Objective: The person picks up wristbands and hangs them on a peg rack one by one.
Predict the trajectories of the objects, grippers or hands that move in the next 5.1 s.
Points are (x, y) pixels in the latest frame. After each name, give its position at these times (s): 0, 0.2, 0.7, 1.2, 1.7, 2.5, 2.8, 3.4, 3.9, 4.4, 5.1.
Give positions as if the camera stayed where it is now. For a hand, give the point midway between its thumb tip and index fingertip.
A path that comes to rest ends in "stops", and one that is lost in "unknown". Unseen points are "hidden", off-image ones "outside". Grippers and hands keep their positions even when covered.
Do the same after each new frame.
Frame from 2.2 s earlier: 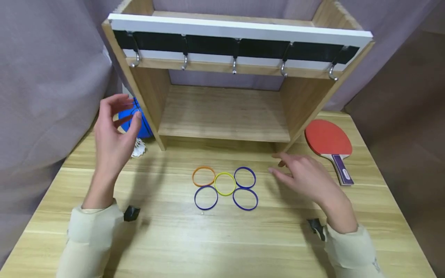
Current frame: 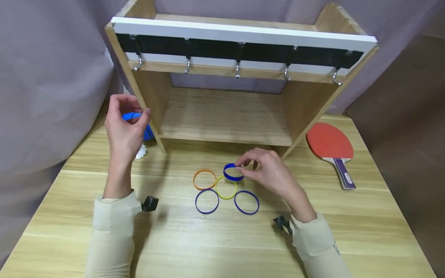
blue wristband: (234, 172) (206, 163) (141, 72) (142, 80) (145, 83) (140, 82) stops
blue wristband: (247, 202) (247, 202) (247, 202) (247, 202) (247, 202) (247, 202) (246, 203) (250, 200) (251, 186) (215, 166) (189, 78)
right hand: (243, 168) (220, 156) (178, 89) (177, 89) (178, 93) (254, 189) (258, 191) (264, 190) (265, 182) (235, 158) (219, 91)

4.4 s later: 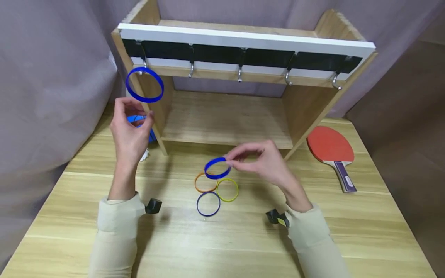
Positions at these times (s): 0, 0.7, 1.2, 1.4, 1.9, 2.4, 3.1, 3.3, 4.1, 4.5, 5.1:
blue wristband: (218, 168) (193, 82) (193, 87) stops
yellow wristband: (227, 190) (227, 190) (227, 190) (227, 190) (227, 190) (227, 190) (230, 188) (232, 183) (232, 96) (236, 92) (238, 91)
right hand: (236, 160) (222, 95) (223, 98) (230, 99) (234, 159) (239, 179) (245, 177) (244, 173) (256, 82) (258, 76) (260, 85)

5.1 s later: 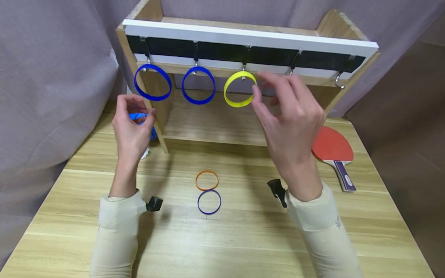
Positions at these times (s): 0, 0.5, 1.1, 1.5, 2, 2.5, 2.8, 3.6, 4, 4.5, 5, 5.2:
blue wristband: (209, 202) (209, 202) (212, 202) (221, 199) (228, 179) (287, 89) (282, 94) (286, 94) stops
right hand: (265, 83) (229, 177) (228, 192) (235, 190) (242, 167) (316, 73) (310, 76) (312, 79) (240, 145) (220, 170) (223, 173) (224, 172)

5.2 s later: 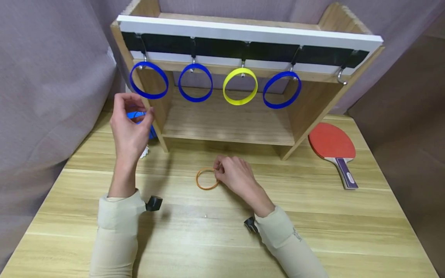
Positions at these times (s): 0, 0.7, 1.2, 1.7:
orange wristband: (207, 179) (267, 129) (338, 89) (331, 95)
right hand: (224, 171) (288, 117) (372, 70) (364, 76)

